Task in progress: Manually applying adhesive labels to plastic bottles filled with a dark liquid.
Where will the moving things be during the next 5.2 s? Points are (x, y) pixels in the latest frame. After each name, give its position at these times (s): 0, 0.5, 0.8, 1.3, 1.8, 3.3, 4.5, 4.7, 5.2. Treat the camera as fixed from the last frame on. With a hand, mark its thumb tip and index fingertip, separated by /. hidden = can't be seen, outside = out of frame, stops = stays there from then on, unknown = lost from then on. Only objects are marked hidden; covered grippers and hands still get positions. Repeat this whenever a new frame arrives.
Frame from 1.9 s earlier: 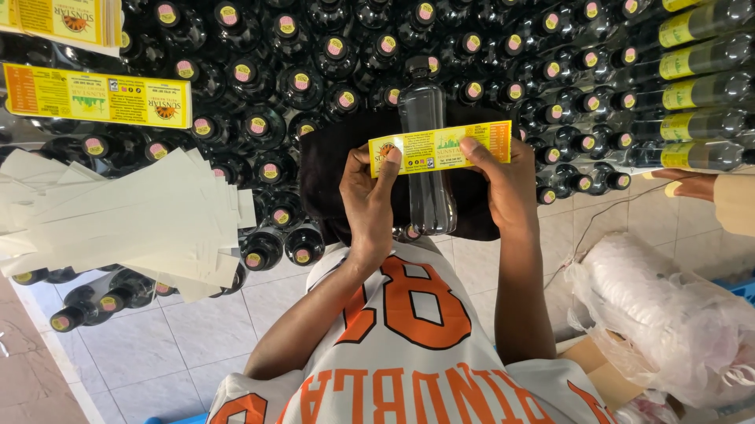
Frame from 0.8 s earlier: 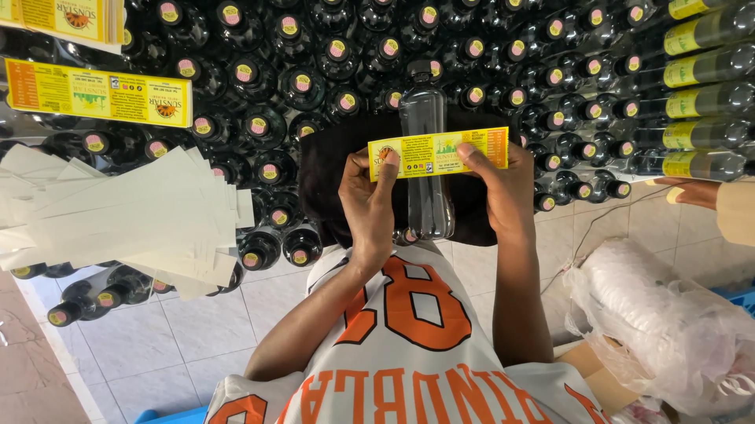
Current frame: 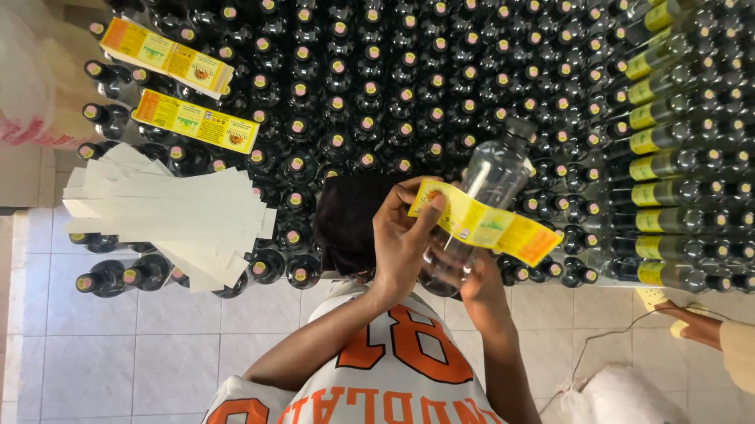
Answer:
clear plastic bottle with black cap: (478, 206) (522, 211) (512, 217) (477, 232) (454, 233) (463, 220) (456, 214) (462, 209) (464, 218)
yellow adhesive label: (484, 224) (510, 244) (503, 259) (482, 277) (460, 276) (468, 247) (466, 231) (472, 228) (475, 233)
left hand: (446, 200)/(429, 210) (446, 220)/(421, 201) (485, 252)/(486, 229) (471, 258)/(473, 213) (422, 245)/(461, 202) (474, 248)/(434, 182) (480, 230)/(434, 174) (492, 244)/(455, 192) (486, 230)/(450, 185)
right hand: (477, 265)/(452, 221) (449, 258)/(458, 234) (437, 256)/(468, 242) (441, 259)/(486, 235) (424, 269)/(463, 248) (444, 275)/(482, 237) (462, 258)/(498, 231) (470, 254)/(507, 231) (472, 259)/(510, 238)

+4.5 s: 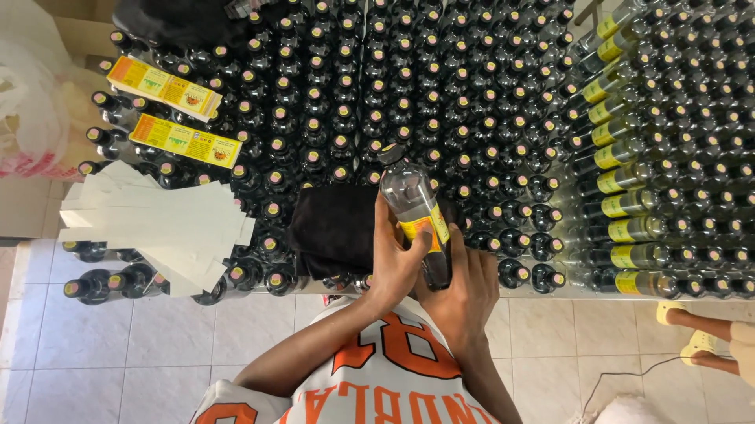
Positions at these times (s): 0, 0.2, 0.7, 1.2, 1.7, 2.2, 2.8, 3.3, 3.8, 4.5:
clear plastic bottle with black cap: (415, 217) (422, 213) (425, 221) (482, 227) (556, 270) (679, 213) (628, 28) (608, 60) hidden hidden
yellow adhesive label: (423, 231) (430, 229) (433, 234) (481, 249) (524, 275) (649, 214) (618, 35) (596, 66) hidden hidden
left hand: (436, 230)/(394, 180) (449, 244)/(415, 198) (443, 230)/(411, 192) (500, 278)/(489, 234) (524, 297)/(532, 246) (578, 259)/(591, 195) (441, 224)/(423, 204) (396, 237)/(381, 225) (376, 244)/(363, 234) (332, 294)/(330, 281)
right hand: (421, 257)/(451, 229) (429, 253)/(460, 229) (431, 258)/(463, 236) (457, 283)/(509, 239) (629, 293)/(636, 250) outside (652, 2)/(665, 3) (621, 37)/(641, 49) (589, 7)/(596, 10) (588, 109)/(585, 115)

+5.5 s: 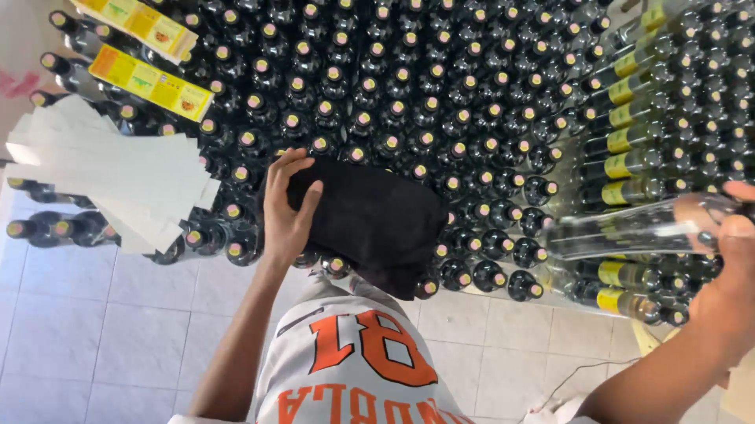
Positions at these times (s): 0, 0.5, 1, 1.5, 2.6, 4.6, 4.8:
clear plastic bottle with black cap: (643, 230) (378, 208) (367, 201) stops
left hand: (316, 182)/(313, 163) (322, 173)/(308, 148) (318, 172)/(309, 167) (332, 171)/(326, 173) (317, 180)/(315, 159) (377, 274)/(421, 229) (428, 370)/(481, 297)
right hand: (725, 218)/(732, 193) (395, 142)/(401, 135) (379, 136)/(382, 142) (377, 139)/(381, 129) (424, 203)/(432, 205) (465, 244)/(472, 199) (444, 317)/(419, 241)

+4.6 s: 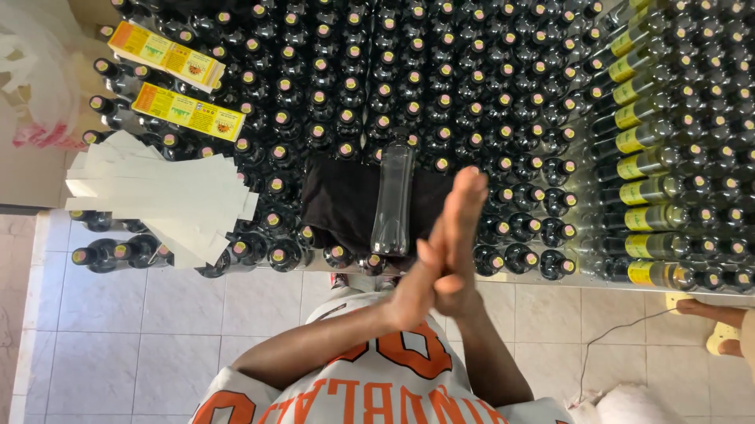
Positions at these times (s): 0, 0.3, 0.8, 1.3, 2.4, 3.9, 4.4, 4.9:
yellow adhesive label: hidden hidden hidden hidden (188, 111) (444, 234) (406, 220) (466, 237)
white label backing strip: hidden hidden hidden hidden hidden (445, 242) (410, 227) (478, 273)
left hand: (425, 248)/(456, 206) (483, 336)/(524, 261) (430, 242)/(447, 177) (426, 355)/(480, 257) (232, 136)/(236, 126) (438, 231)/(442, 217) (387, 199)/(376, 176) (428, 253)/(434, 227)
right hand: (501, 214)/(505, 168) (496, 278)/(460, 213) (438, 329)/(424, 238) (446, 272)/(438, 204) (420, 255)/(404, 247) (446, 227)/(450, 218) (463, 270)/(461, 259) (504, 244)/(507, 241)

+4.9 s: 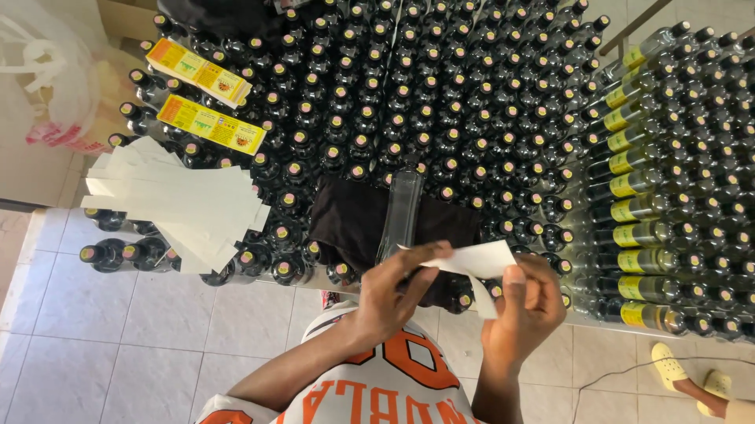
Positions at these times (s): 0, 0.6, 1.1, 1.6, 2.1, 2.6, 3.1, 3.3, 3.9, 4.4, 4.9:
yellow adhesive label: (472, 259) (461, 259) (431, 265) (396, 241) (471, 257) (469, 263) (414, 260) (393, 263) (410, 228) (415, 212) (415, 212)
white label backing strip: (481, 294) (467, 295) (388, 257) (310, 219) (171, 195) hidden hidden hidden hidden hidden hidden
left hand: (436, 271)/(444, 246) (432, 343)/(409, 274) (399, 294)/(420, 259) (266, 204)/(295, 192) (117, 178)/(120, 164) (312, 234)/(321, 226) (395, 279)/(395, 257) (363, 253)/(364, 252) (392, 217)/(386, 218) (398, 202)/(393, 200) (394, 205)/(389, 203)
right hand: (507, 269)/(509, 267) (511, 276)/(515, 275) (412, 287)/(411, 280) (439, 266)/(437, 263) (500, 273)/(497, 271) (494, 287)/(491, 279) (411, 305)/(399, 295) (415, 297)/(412, 286) (432, 228)/(430, 232) (432, 210)/(431, 215) (433, 210)/(432, 214)

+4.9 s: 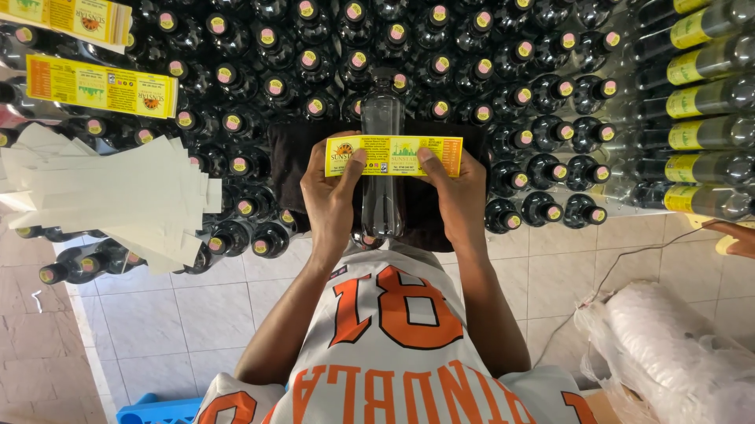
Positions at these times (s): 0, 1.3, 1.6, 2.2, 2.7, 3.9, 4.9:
clear plastic bottle with black cap: (382, 154) (382, 154) (382, 154) (400, 141) (482, 170) (364, 222) (324, 214)
yellow adhesive label: (393, 155) (392, 156) (391, 157) (402, 160) (468, 215) (376, 273) (327, 247)
left hand: (362, 156)/(357, 149) (364, 155)/(358, 151) (363, 154)/(359, 155) (371, 164)/(365, 158) (378, 201)/(350, 156) (298, 257)/(345, 191) (322, 264)/(278, 186)
right hand: (416, 148)/(417, 148) (414, 149)/(417, 150) (411, 150)/(413, 152) (431, 203)/(435, 161) (396, 237)/(415, 196) (350, 257)/(390, 219) (317, 284)/(352, 229)

